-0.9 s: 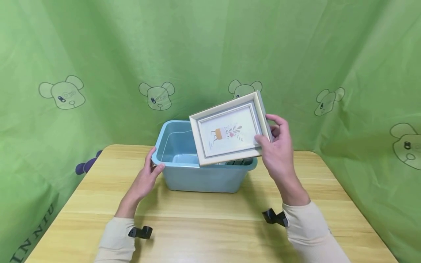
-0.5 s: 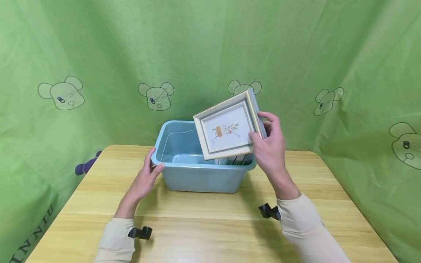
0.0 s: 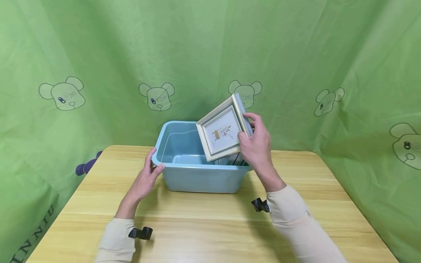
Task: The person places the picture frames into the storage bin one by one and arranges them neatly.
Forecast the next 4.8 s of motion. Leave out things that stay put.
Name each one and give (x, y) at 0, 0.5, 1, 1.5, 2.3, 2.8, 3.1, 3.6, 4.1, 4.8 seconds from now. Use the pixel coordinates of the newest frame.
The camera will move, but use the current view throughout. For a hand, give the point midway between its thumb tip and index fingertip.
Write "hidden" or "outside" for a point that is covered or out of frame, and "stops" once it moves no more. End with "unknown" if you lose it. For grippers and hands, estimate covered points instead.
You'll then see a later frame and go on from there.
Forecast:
cream picture frame with deer print: (222, 129) (220, 134) (217, 136) (217, 137) (217, 139) (216, 141) (216, 141) stops
right hand: (253, 124) (246, 125) (240, 126) (237, 126) (236, 128) (235, 133) (235, 134) (235, 138) stops

